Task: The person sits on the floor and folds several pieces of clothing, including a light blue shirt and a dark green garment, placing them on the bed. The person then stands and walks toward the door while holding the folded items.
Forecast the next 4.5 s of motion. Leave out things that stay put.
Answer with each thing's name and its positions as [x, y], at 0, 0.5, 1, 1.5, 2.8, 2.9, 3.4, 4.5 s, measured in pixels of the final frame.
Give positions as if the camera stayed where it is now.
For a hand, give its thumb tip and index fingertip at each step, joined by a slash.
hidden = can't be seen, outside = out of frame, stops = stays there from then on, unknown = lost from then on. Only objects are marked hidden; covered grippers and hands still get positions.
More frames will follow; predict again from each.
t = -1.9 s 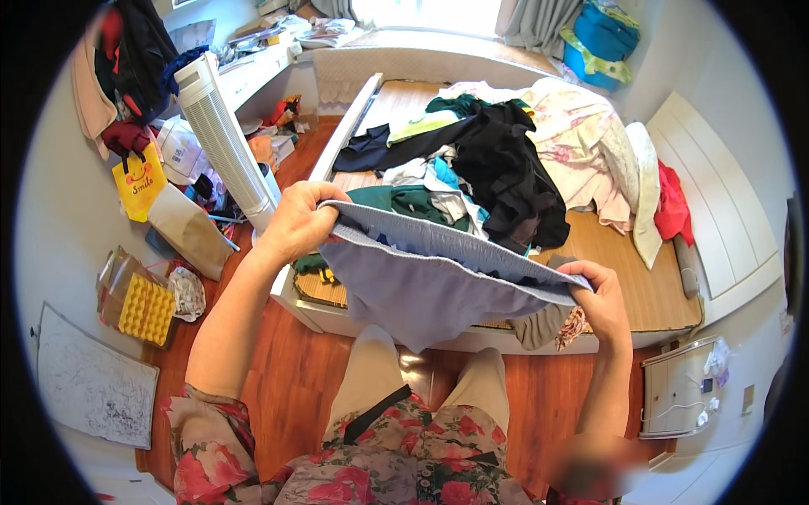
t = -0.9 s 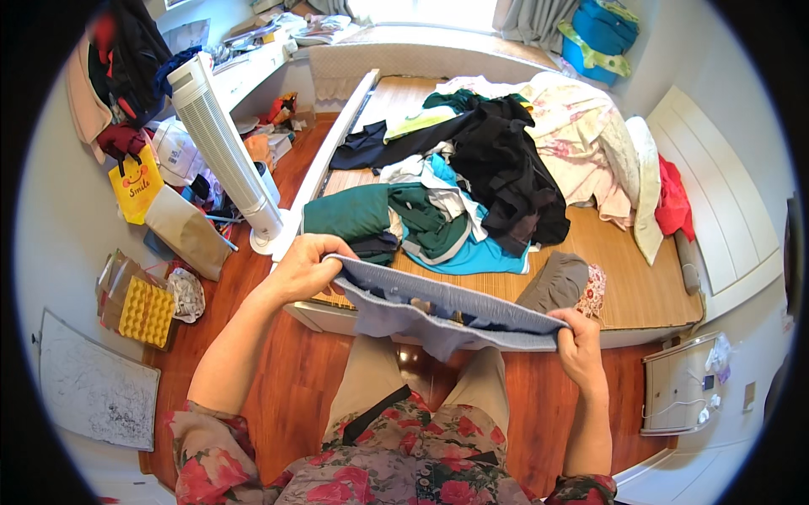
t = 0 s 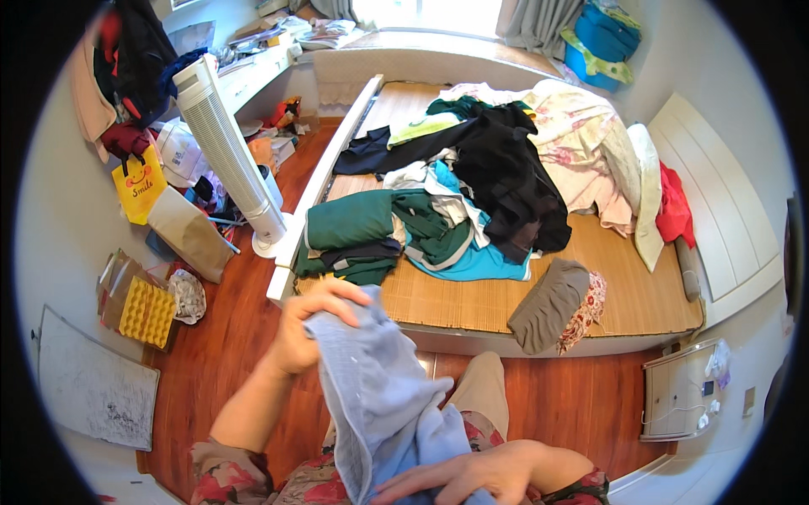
light blue underwear: [386, 404] [421, 427] [434, 445] [441, 337] [436, 407] [438, 397] [447, 418] [481, 374]
left hand: [361, 342]/[356, 325] [435, 406]/[447, 401] [427, 436]/[490, 397] [425, 319]/[405, 298] [403, 405]/[420, 389] [405, 397]/[418, 387] [411, 419]/[421, 411] [446, 387]/[426, 359]
right hand: outside [476, 422]/[471, 406] [469, 456]/[435, 393] [544, 329]/[473, 317] [489, 398]/[477, 387] [481, 404]/[477, 385] [511, 397]/[517, 373] [498, 389]/[482, 368]

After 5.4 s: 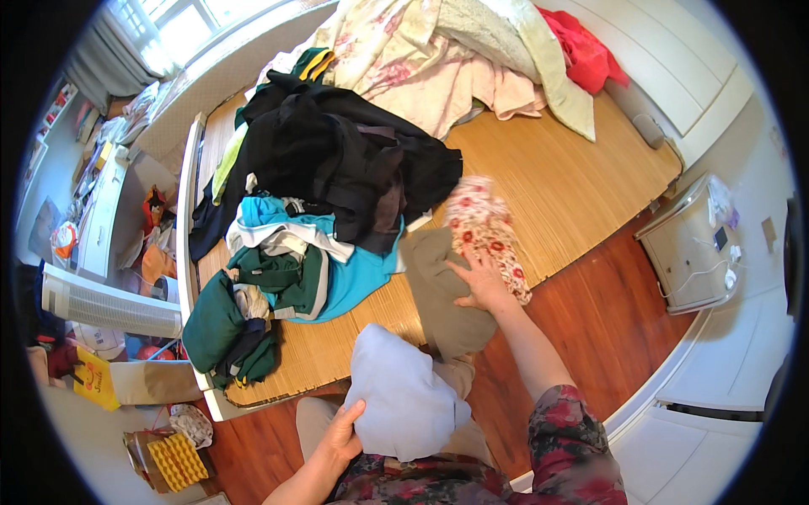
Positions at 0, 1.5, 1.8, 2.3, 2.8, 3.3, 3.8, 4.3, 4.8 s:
light blue underwear: [402, 395] [545, 210] stops
dark green pants with grey stripe: [284, 280] [284, 280] [284, 280] [284, 280] [291, 289] [283, 340] [281, 399] [308, 486] outside
left hand: [364, 403]/[376, 390] [400, 340]/[408, 339] [402, 348]/[411, 347] [349, 377]/[328, 353] [355, 384]/[336, 355] [331, 367]/[333, 359] [332, 368]/[344, 362] outside/[406, 501] [296, 445]/[315, 427]
right hand: [459, 305]/[448, 262] [537, 264]/[555, 233] [547, 264]/[555, 237] [364, 282]/[357, 253] [351, 303]/[367, 306] [391, 389]/[416, 397] outside/[392, 498] [382, 392]/[355, 380] [319, 504]/[301, 467]

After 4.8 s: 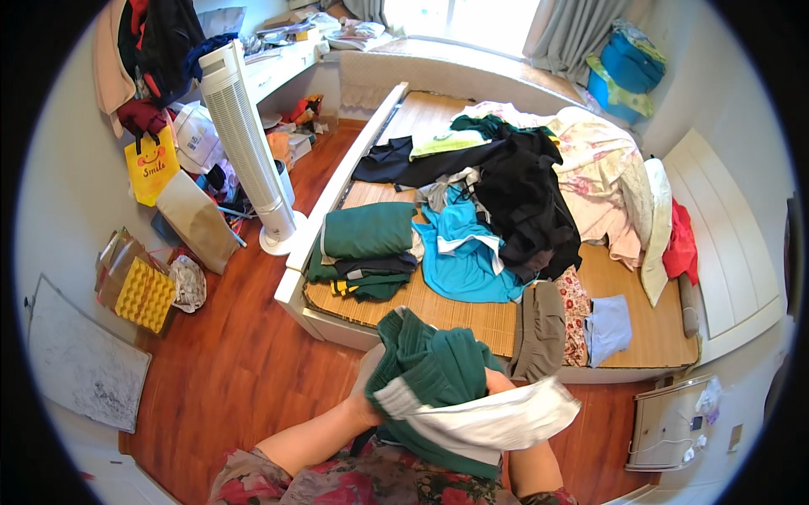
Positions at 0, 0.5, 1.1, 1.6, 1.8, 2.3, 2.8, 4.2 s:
dark green pants with grey stripe: [449, 391] [428, 350] [457, 384] [456, 389] [467, 383] [464, 413] [456, 406] [452, 409]
left hand: [406, 358]/[429, 355] [410, 357]/[425, 340] [430, 374]/[442, 358] [423, 381]/[432, 345] [416, 385]/[404, 320] [447, 430]/[480, 396] [437, 402]/[444, 387] [440, 414]/[463, 370]
right hand: [453, 402]/[448, 366] [505, 393]/[502, 363] [477, 434]/[501, 388] [494, 392]/[488, 399] [496, 389]/[491, 399] [452, 435]/[454, 419] [474, 404]/[469, 384] [461, 422]/[449, 407]

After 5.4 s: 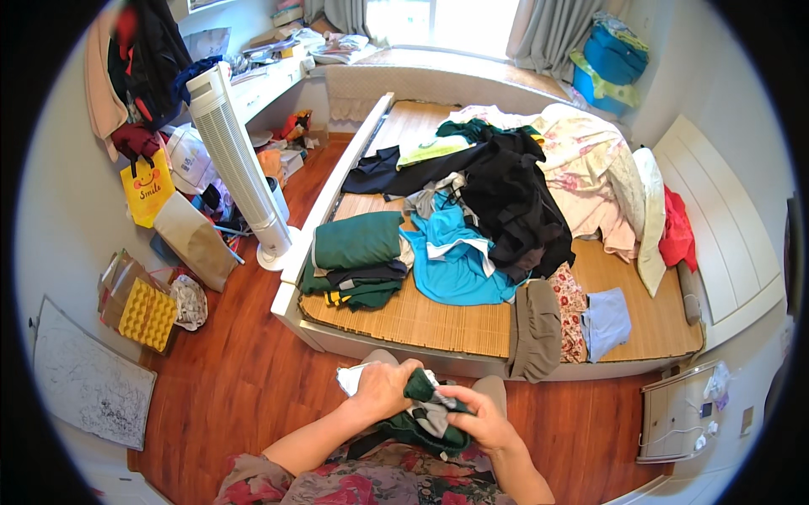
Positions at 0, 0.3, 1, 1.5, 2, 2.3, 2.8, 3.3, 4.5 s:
dark green pants with grey stripe: [430, 410] [428, 402] [452, 413] [440, 409] [432, 385] [427, 381] [448, 395] [430, 390] [440, 406]
left hand: [420, 392]/[422, 364] [425, 389]/[437, 362] [436, 424]/[444, 390] [427, 405]/[439, 389] [416, 354]/[434, 351] [414, 352]/[433, 348] [434, 410]/[441, 385] [443, 383]/[442, 371] [446, 423]/[459, 390]
right hand: [445, 417]/[436, 390] [434, 424]/[440, 377] [461, 403]/[455, 386] [456, 421]/[447, 383] [484, 377]/[480, 353] [454, 392]/[462, 355] [475, 378]/[471, 366] [448, 398]/[449, 376] [458, 385]/[466, 366]

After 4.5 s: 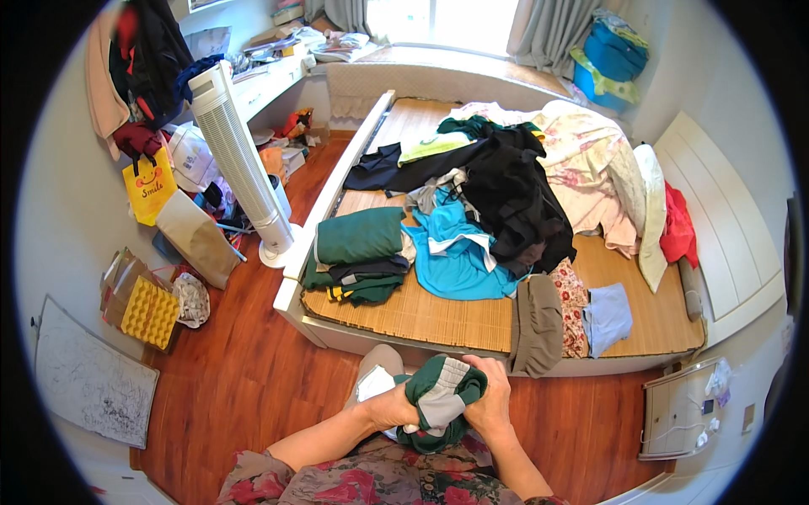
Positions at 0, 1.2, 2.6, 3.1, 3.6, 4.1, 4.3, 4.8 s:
dark green pants with grey stripe: [441, 399] [447, 384] [440, 381] [442, 384] [442, 383] [450, 387] [435, 397] [433, 393]
left hand: [447, 415]/[461, 383] [438, 400]/[438, 379] [447, 400]/[446, 375] [442, 404]/[442, 377] [441, 410]/[443, 388] [441, 406]/[440, 384] [449, 399]/[451, 375] [434, 412]/[423, 393]
right hand: [460, 378]/[467, 359] [461, 382]/[470, 360] [452, 382]/[464, 355] [454, 387]/[463, 362] [455, 378]/[466, 356] [460, 385]/[466, 364] [459, 388]/[462, 364] [446, 401]/[444, 376]

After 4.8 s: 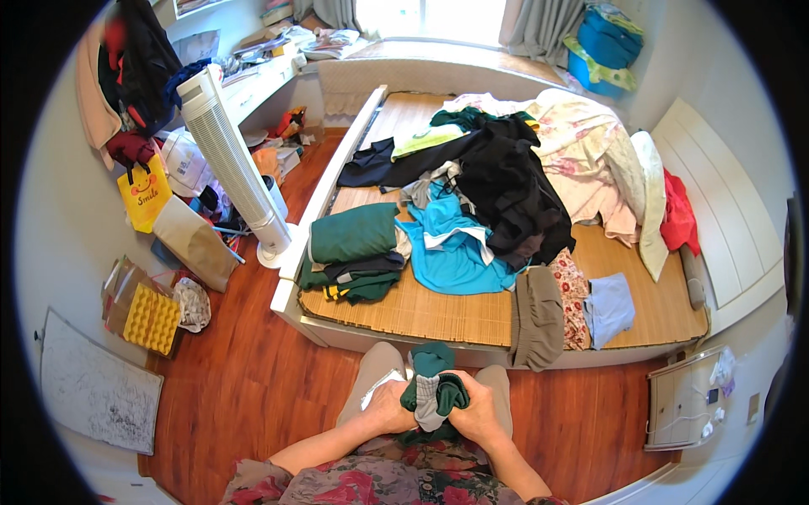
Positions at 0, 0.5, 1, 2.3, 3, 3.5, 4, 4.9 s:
left hand: [433, 410]/[422, 391] [430, 406]/[430, 386] [448, 422]/[440, 401] [441, 415]/[438, 390] [439, 426]/[448, 393] [436, 396]/[434, 381] [436, 406]/[439, 381] [430, 387]/[424, 367]
right hand: [444, 399]/[442, 374] [443, 385]/[454, 366] [463, 382]/[470, 362] [450, 388]/[457, 364] [450, 387]/[459, 362] [442, 389]/[454, 365] [447, 386]/[457, 366] [437, 393]/[447, 371]

